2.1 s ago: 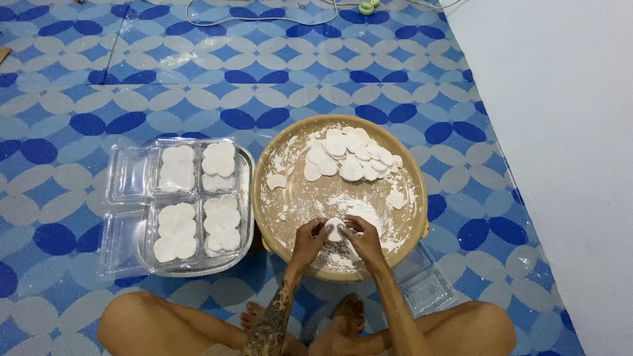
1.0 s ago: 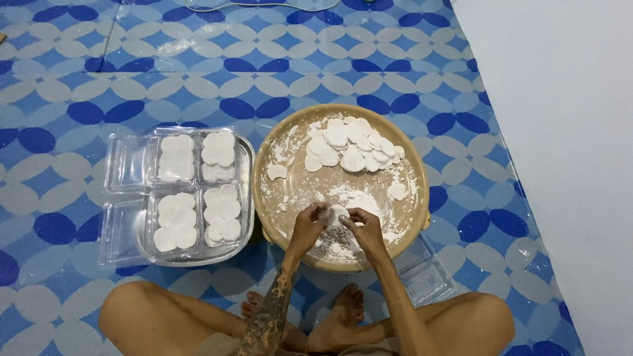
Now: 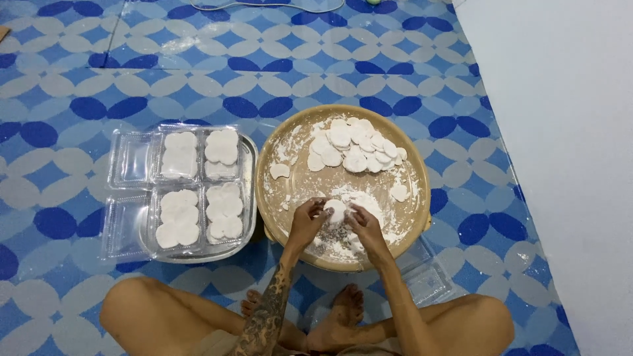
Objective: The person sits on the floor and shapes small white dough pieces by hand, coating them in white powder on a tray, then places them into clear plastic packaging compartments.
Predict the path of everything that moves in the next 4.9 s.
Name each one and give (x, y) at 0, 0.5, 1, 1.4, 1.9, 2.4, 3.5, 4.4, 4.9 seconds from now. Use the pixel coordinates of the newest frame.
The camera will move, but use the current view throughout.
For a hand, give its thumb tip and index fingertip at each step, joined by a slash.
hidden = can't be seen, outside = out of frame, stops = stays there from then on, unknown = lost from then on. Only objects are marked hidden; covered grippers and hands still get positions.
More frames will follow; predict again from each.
white dough disc: (334, 210) (337, 209) (336, 207) (329, 211) (284, 193) (222, 167) (222, 167) (214, 168) (214, 168)
left hand: (331, 211)/(330, 198) (335, 212)/(331, 203) (333, 214)/(329, 200) (326, 208)/(325, 195) (277, 189)/(273, 185) (215, 168)/(211, 157) (209, 168)/(210, 161) (283, 172)/(283, 164) (321, 176)/(312, 150)
right hand: (346, 214)/(347, 204) (338, 214)/(340, 209) (338, 211)/(342, 206) (333, 212)/(338, 207) (294, 193)/(295, 186) (226, 171)/(231, 161) (229, 175)/(230, 170) (297, 173)/(298, 165) (327, 181)/(332, 174)

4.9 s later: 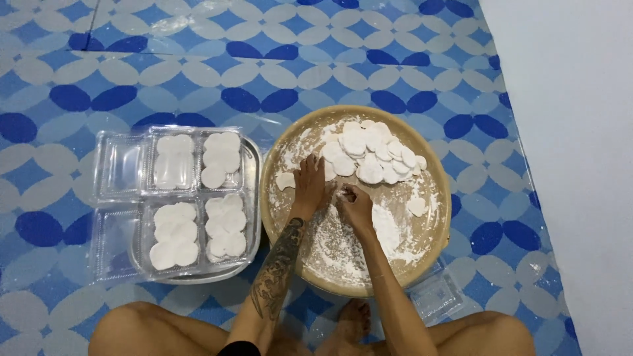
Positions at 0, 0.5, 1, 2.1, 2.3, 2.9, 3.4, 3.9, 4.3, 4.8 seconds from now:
white dough disc: hidden hidden hidden hidden hidden (339, 187) (354, 242) (351, 244) (351, 244) (345, 225)
left hand: (332, 188)/(322, 160) (334, 178)/(319, 162) (330, 172)/(316, 161) (335, 175)/(338, 155) (341, 177)/(340, 156) (332, 189)/(330, 183) (337, 235)/(335, 225) (328, 261)/(329, 251) (324, 260)/(329, 251) (322, 260)/(323, 248)
right hand: (338, 194)/(343, 185) (341, 194)/(346, 186) (342, 186)/(349, 179) (389, 180)/(370, 182) (387, 179)/(370, 182) (365, 187)/(370, 183) (363, 242)/(364, 231) (356, 257)/(353, 247) (355, 249)/(357, 231) (347, 237)/(343, 224)

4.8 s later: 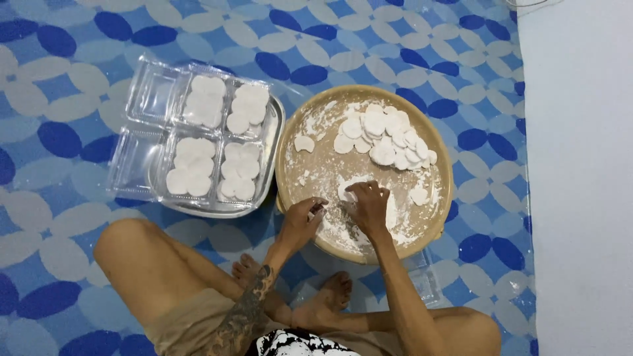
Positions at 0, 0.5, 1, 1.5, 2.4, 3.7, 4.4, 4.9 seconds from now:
white dough disc: (348, 191) (339, 200) (337, 198) (340, 205) (351, 193) (351, 188) stops
left hand: (323, 211)/(326, 200) (318, 206)/(323, 196) (316, 204)/(322, 194) (320, 202)/(323, 189) (348, 192)/(351, 185) (349, 187)/(348, 181) stops
right hand: (347, 203)/(347, 190) (345, 211)/(345, 199) (335, 210)/(347, 192) (340, 208)/(343, 199) (351, 198)/(358, 190) (347, 197)/(353, 189) (352, 196)/(357, 189) (351, 194)/(356, 188)

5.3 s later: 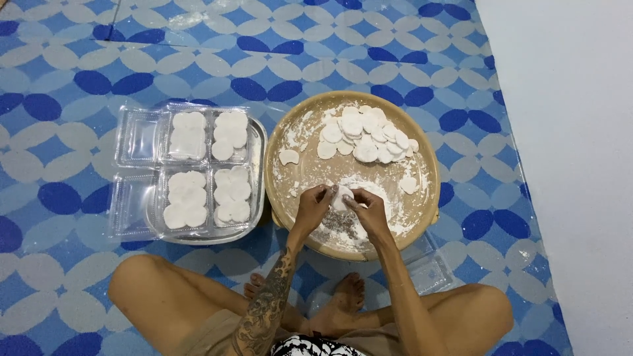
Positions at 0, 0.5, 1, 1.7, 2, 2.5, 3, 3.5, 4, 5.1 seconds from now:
white dough disc: (341, 197) (339, 203) (343, 198) (337, 192) (343, 189) (343, 191) (341, 197) (302, 183) (240, 151) (238, 152)
left hand: (330, 191)/(335, 195) (324, 188)/(332, 197) (337, 192)/(337, 196) (342, 192)/(338, 185) (341, 195)/(339, 188) (342, 195)/(341, 188) (341, 194)/(338, 182) (295, 181)/(292, 175) (230, 149)/(229, 142) (292, 180)/(290, 179)
right hand: (341, 198)/(343, 193) (342, 198)/(347, 191) (352, 189)/(354, 184) (342, 199)/(349, 191) (346, 197)/(351, 188) (340, 200)/(350, 184) (339, 202)/(345, 191) (308, 186)/(313, 174) (245, 149)/(247, 139) (313, 182)/(317, 180)

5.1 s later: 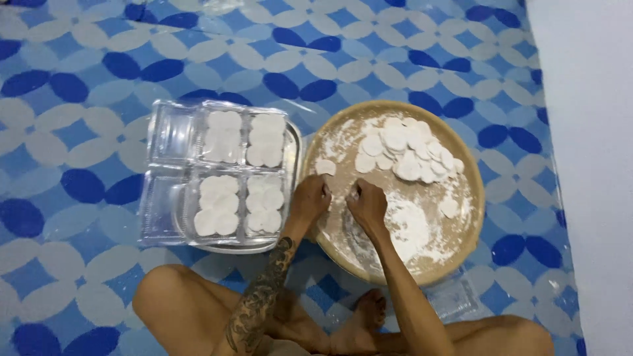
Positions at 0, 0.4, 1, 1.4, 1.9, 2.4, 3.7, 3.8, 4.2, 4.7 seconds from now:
clear plastic clamshell container: (450, 295) (450, 295) (450, 295) (455, 286) (456, 284) (515, 280) (536, 294) (534, 293) (519, 294) (507, 284)
left hand: (327, 192)/(325, 191) (364, 225)/(365, 213) (449, 249)/(454, 240) (446, 312)/(445, 297) (436, 303)/(434, 286) (514, 315)/(514, 304) (533, 325)/(533, 320) (529, 322)/(529, 316) (517, 300)/(521, 299) (515, 281)/(522, 276)
right hand: (349, 198)/(354, 196) (372, 227)/(377, 222) (461, 250)/(468, 242) (464, 304)/(478, 316) (454, 319)/(455, 327) (506, 305)/(516, 309) (521, 318)/(533, 317) (522, 318)/(534, 317) (482, 302)/(490, 305) (460, 312)/(454, 312)

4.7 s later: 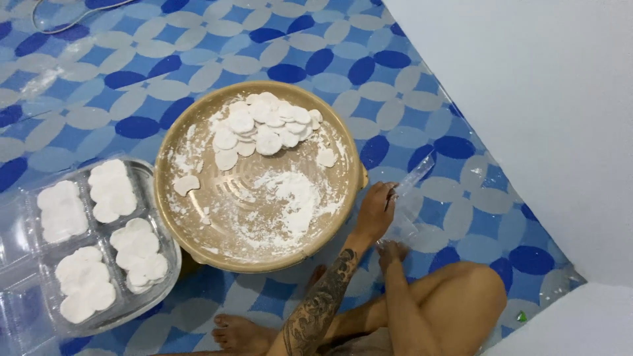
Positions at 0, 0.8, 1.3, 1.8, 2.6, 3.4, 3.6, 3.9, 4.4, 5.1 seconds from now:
clear plastic clamshell container: (408, 198) (410, 217) (412, 192) (213, 188) (97, 265) (89, 279) (90, 278) (94, 273) (89, 275) (77, 282)
left hand: (394, 195)/(398, 186) (409, 240)/(422, 231) (348, 215)/(329, 187) (214, 217)/(188, 196) (49, 284)/(38, 271) (49, 311)/(26, 306) (93, 281)/(77, 270) (117, 267)/(104, 255) (119, 265)/(103, 253) (138, 242)/(129, 231)
right hand: (395, 244)/(395, 247) (430, 219)/(428, 224) (411, 207)/(429, 192) (274, 203)/(278, 190) (163, 221)/(165, 202) (154, 247)/(160, 223) (153, 254)/(155, 224) (150, 261)/(144, 235) (146, 261)/(142, 241) (195, 200)/(194, 189)

